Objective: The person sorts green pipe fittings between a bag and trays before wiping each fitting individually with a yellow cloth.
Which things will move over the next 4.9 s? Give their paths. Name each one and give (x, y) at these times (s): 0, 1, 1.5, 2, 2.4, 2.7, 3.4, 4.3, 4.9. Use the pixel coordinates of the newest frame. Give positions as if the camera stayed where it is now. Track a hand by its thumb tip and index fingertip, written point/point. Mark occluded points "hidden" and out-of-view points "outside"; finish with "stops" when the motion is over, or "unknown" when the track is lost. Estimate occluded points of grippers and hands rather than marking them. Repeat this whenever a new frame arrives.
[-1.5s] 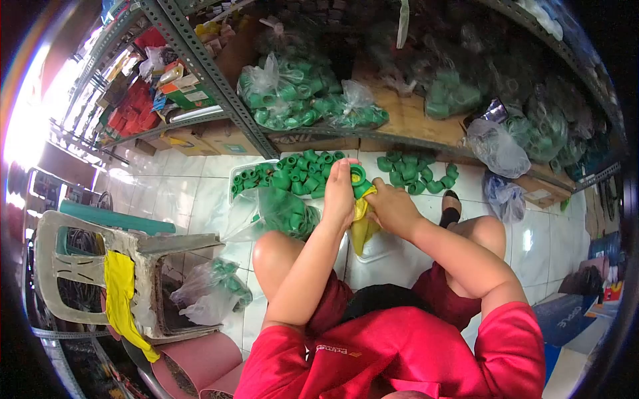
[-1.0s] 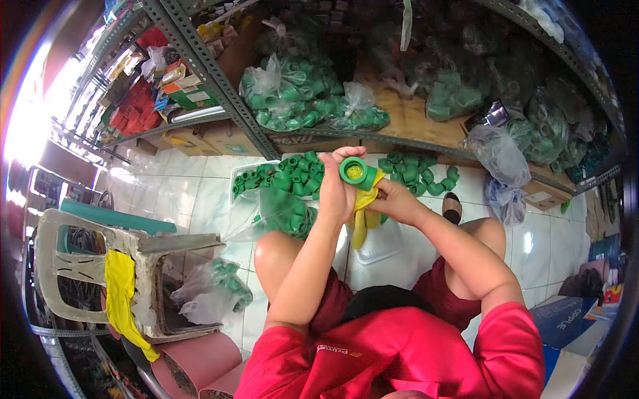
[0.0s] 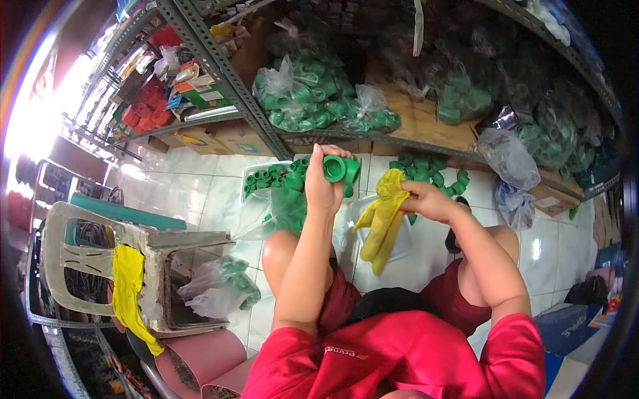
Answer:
yellow cleaning cloth: (385, 214) (400, 173) (324, 188) (330, 188) (337, 185) (340, 186) (346, 187) (366, 181) (362, 189)
green elbow pipe fitting: (340, 171) (370, 197) (381, 208) (381, 208) (381, 208) (381, 208) hidden hidden hidden
green elbow pipe fitting: (411, 217) (411, 217) (411, 217) (411, 217) (410, 212) (412, 212) hidden (346, 145) (393, 152)
left hand: (316, 146)/(333, 155) (383, 188)/(375, 172) (309, 175)/(321, 153) (320, 290)/(325, 258) (364, 212)/(360, 184) (378, 215)/(370, 185) (384, 182)/(372, 161) (368, 159)/(349, 145) (399, 176)/(396, 163)
right hand: (400, 207)/(392, 200) (419, 170)/(422, 149) (401, 160)/(394, 159) (410, 219)/(420, 214) (407, 220)/(416, 215) (410, 218)/(417, 217) (381, 164)/(380, 152) (410, 152)/(399, 149) (402, 160)/(401, 140)

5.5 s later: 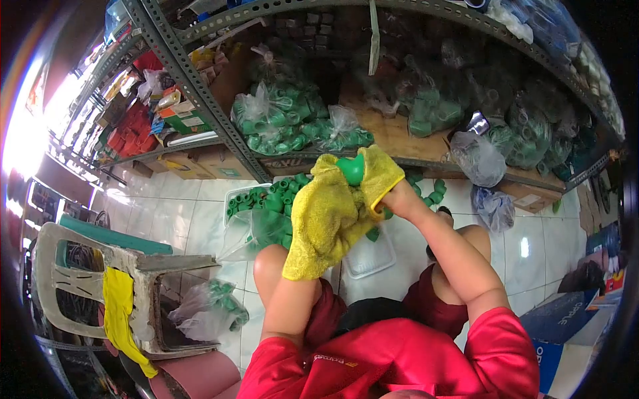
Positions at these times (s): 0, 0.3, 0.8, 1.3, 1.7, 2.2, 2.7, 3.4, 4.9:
yellow cleaning cloth: (334, 207) (369, 208) (359, 183) (355, 187) (373, 203) (358, 198) (359, 190) (385, 194) (350, 221)
green elbow pipe fitting: (351, 169) (353, 169) (356, 169) (359, 169) (369, 173) (359, 165) (366, 171) (384, 169) (341, 171)
left hand: (364, 227)/(364, 197) (372, 196)/(372, 179) (372, 192)/(368, 178) (352, 187)/(352, 175) (357, 195)/(364, 186) (338, 184)/(351, 177) (370, 195)/(367, 182) (332, 191)/(324, 160) (345, 177)/(334, 161)
right hand: (370, 185)/(367, 155) (381, 167)/(372, 173) (374, 177)/(370, 158) (369, 190)/(368, 164) (387, 165)/(376, 162) (373, 180)/(369, 163) (375, 180)/(369, 166) (398, 154)/(388, 156) (349, 206)/(345, 192)

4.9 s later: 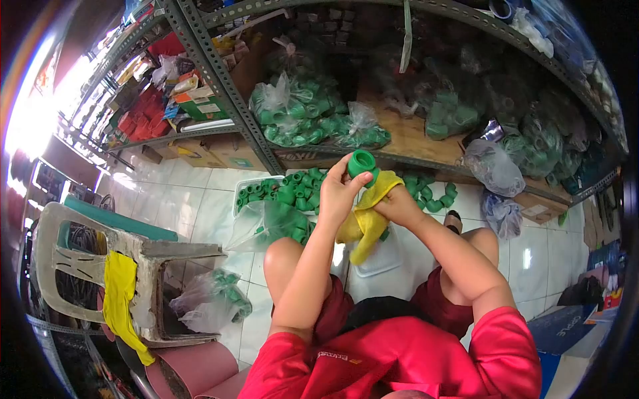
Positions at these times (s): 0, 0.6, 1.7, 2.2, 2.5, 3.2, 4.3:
yellow cleaning cloth: (367, 217) (385, 220) (386, 217) (391, 208) (383, 211) (382, 200) (383, 208)
green elbow pipe fitting: (362, 167) (374, 165) (381, 165) (372, 179) (377, 172) (367, 176) (372, 172)
left hand: (367, 173)/(357, 155) (367, 172)/(371, 168) (376, 172)/(371, 149) (359, 167)/(364, 166) (368, 169)/(370, 157) (360, 169)/(366, 165) (376, 180)/(371, 156)
right hand: (368, 202)/(365, 188) (381, 182)/(373, 179) (395, 171)/(379, 181) (374, 193)/(373, 192) (388, 173)/(383, 175) (376, 209)/(374, 200) (385, 196)/(372, 191)

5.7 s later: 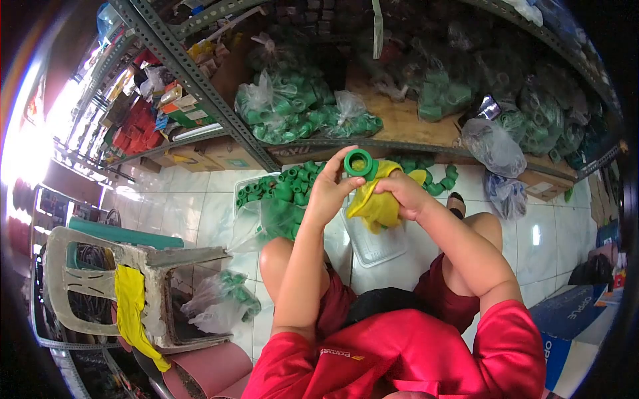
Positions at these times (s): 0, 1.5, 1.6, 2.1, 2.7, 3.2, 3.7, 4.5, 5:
yellow cleaning cloth: (378, 201) (390, 160) (392, 152) (378, 203) (373, 166) (387, 180) (383, 175) (378, 155) (409, 188)
green elbow pipe fitting: (360, 165) (352, 153) (356, 155) (380, 171) (373, 187) (355, 156) (367, 178) (369, 167) (374, 219)
left hand: (364, 181)/(355, 150) (341, 160)/(338, 143) (348, 162)/(341, 144) (374, 186)/(367, 157) (366, 172)/(360, 164) (341, 163)/(336, 138) (377, 191)/(361, 152) (371, 177)/(366, 169) (371, 227)/(367, 208)
right hand: (374, 186)/(362, 178) (403, 153)/(390, 139) (400, 157)/(387, 143) (392, 149)/(380, 144) (372, 162)/(366, 145) (392, 151)/(380, 140) (386, 177)/(380, 149) (380, 161)/(377, 146) (422, 134)/(412, 138)

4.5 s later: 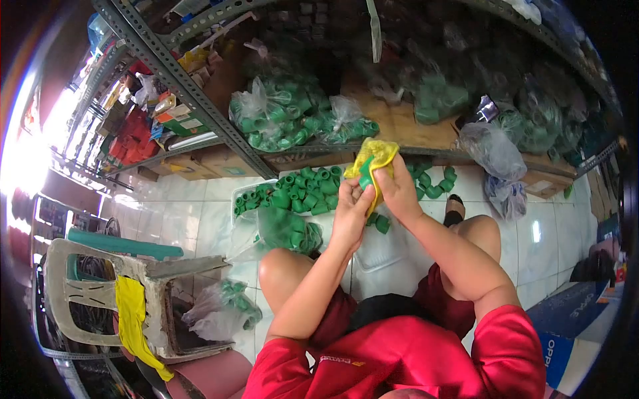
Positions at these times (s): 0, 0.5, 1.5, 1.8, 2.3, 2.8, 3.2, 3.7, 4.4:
yellow cleaning cloth: (374, 164) (407, 195) (355, 175) (280, 203) (293, 197) (298, 188) (305, 205) (340, 203) (344, 196)
green elbow pipe fitting: (366, 173) (373, 224) (372, 254) stops
green elbow pipe fitting: hidden hidden (415, 193) (415, 193) (415, 193) (417, 199) (402, 193) (350, 175) (316, 174)
left hand: (368, 186)/(363, 178) (370, 235)/(365, 215) (289, 171)/(283, 158) (261, 188)/(273, 166) (292, 213)/(300, 191) (320, 211)/(323, 191) (336, 200)/(336, 183) (339, 172)/(350, 162) (309, 168)/(330, 158)
right hand: (377, 170)/(373, 154) (419, 139)/(409, 143) (418, 153)/(404, 146) (393, 193)/(379, 184) (417, 192)/(421, 190) (419, 199)/(423, 196) (390, 178)/(389, 171) (364, 180)/(359, 156) (384, 146)/(370, 156)

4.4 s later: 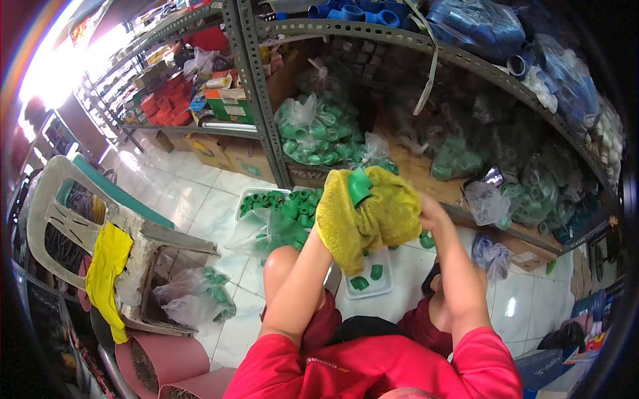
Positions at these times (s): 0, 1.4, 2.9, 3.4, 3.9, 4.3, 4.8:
yellow cleaning cloth: (366, 214) (361, 202) (363, 204) (360, 230) (355, 216) (353, 203) (361, 215)
green elbow pipe fitting: (358, 186) (379, 180) hidden (373, 204) (373, 207) (388, 181) (390, 189)
left hand: (352, 180)/(370, 178) (386, 209)/(384, 190) (385, 209)/(385, 197) (376, 200)/(378, 197) (361, 194)/(367, 187) (373, 196)/(371, 187) (381, 211)/(377, 193)
right hand: (407, 184)/(392, 190) (381, 207)/(389, 173) (389, 196)/(378, 198) (379, 221)/(377, 176) (376, 218)/(377, 176) (405, 182)/(392, 175) (389, 207)/(389, 179)

